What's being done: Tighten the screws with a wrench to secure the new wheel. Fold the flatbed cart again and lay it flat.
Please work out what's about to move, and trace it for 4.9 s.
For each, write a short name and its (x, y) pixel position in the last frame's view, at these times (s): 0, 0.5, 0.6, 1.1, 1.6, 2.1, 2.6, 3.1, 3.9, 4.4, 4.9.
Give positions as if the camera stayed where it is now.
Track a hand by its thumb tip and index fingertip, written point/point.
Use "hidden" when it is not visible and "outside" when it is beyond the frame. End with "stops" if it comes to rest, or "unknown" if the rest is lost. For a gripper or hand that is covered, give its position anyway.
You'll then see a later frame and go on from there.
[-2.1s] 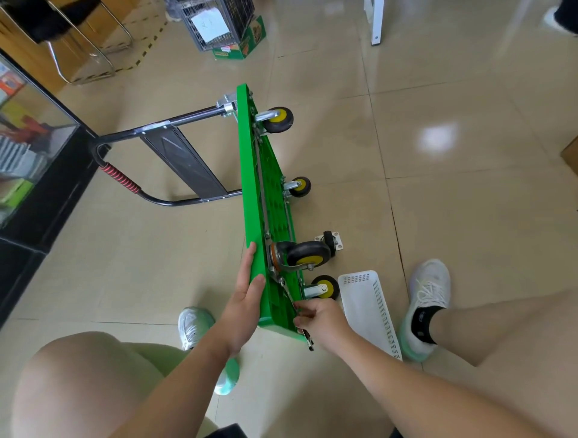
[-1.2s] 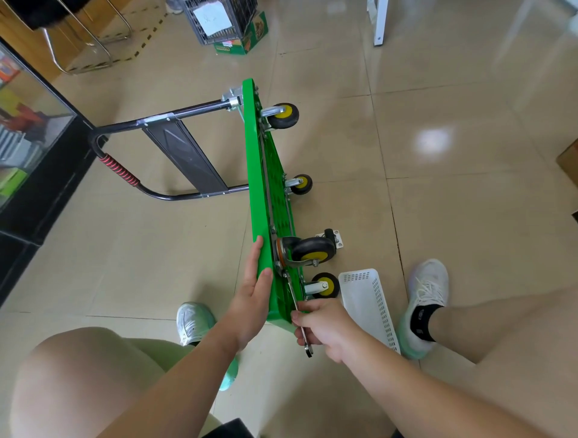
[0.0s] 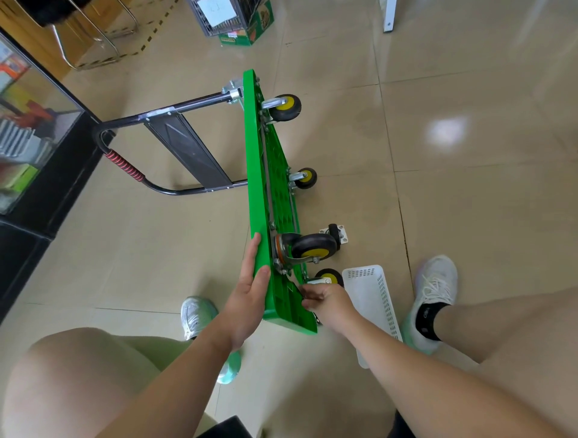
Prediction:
green flatbed cart: (271, 197) (271, 197) (271, 198) (265, 199) (265, 199) (264, 200) (261, 195) (264, 200) (264, 194) (252, 203) (293, 179)
silver open-end wrench: (303, 296) (301, 296) (302, 296) (301, 292) (300, 298) (302, 303) (314, 307) (356, 313) (362, 308) (353, 316) hidden
left hand: (267, 263)/(262, 230) (268, 265)/(262, 231) (269, 265)/(262, 231) (266, 264)/(260, 231) (263, 263)/(257, 233) (266, 264)/(261, 234) (267, 261)/(260, 231) (265, 266)/(257, 234) (269, 266)/(262, 232) (265, 257)/(255, 221) (217, 178)/(216, 165)
right hand: (305, 305)/(297, 290) (305, 306)/(298, 294) (304, 305)/(296, 293) (301, 301)/(299, 286) (298, 305)/(295, 293) (298, 308)/(296, 298) (311, 312)/(306, 303) (352, 314)/(353, 320) (355, 311)/(361, 316) (340, 279)/(341, 277) (258, 149)/(260, 137)

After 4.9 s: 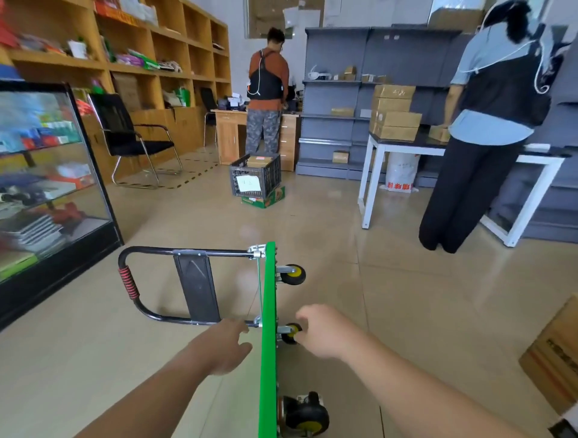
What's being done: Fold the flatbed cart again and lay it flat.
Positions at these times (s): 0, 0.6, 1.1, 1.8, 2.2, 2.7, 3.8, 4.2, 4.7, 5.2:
left hand: (249, 340)/(247, 325) (224, 230)/(223, 227) (73, 71)/(88, 83) outside outside outside (138, 32)/(146, 36) (187, 31)/(197, 35) (186, 35)/(197, 37) (97, 44)/(93, 46)
right hand: (295, 330)/(294, 318) (256, 220)/(258, 218) (98, 38)/(123, 52) outside outside outside (147, 22)/(165, 22) (190, 22)/(207, 22) (156, 24)/(161, 23) (57, 31)/(34, 23)

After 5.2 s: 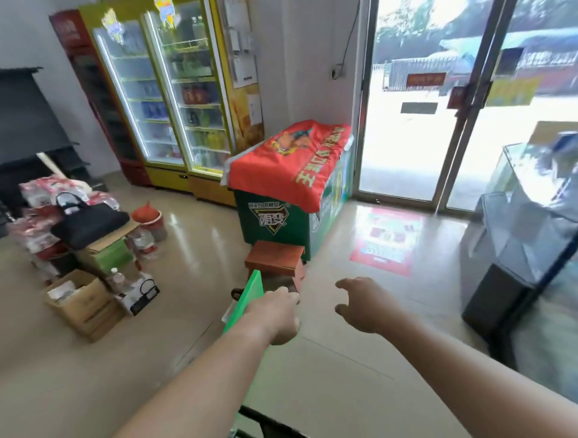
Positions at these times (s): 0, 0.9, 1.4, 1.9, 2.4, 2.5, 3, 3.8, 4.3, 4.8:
green flatbed cart: (244, 312) (244, 312) (296, 364) (310, 362) (316, 355) (310, 353) (250, 351) (119, 378) (93, 427) (106, 429)
left hand: (298, 317)/(297, 300) outside/(312, 437) outside outside outside outside outside (141, 435)/(160, 415) outside outside
right hand: (336, 306)/(338, 280) outside outside outside outside outside outside outside outside outside

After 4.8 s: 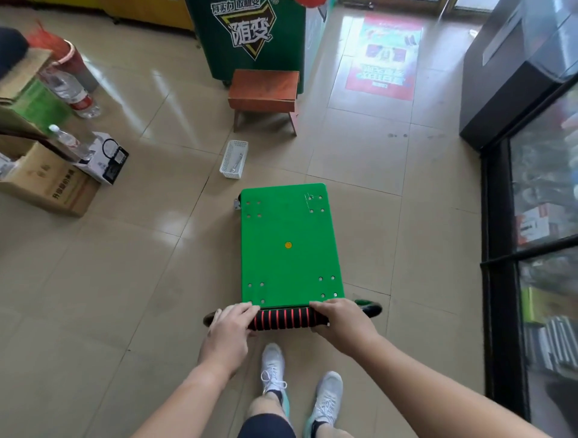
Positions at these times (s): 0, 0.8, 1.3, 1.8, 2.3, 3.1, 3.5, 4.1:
green flatbed cart: (288, 245) (262, 165) (269, 183) (276, 240) (276, 236) (273, 160) (273, 162) (274, 217)
left hand: (244, 329)/(256, 304) (242, 214)/(250, 202) (236, 238)/(245, 223) (231, 326)/(241, 302) (228, 307)/(242, 285) (235, 186)/(248, 170) (236, 193)/(246, 180) (225, 274)/(240, 257)
right hand: (311, 322)/(308, 299) (295, 213)/(294, 205) (292, 239)/(292, 228) (294, 326)/(293, 303) (291, 308)/(291, 292) (290, 184)/(290, 174) (290, 194)/(289, 185) (292, 278)/(291, 272)

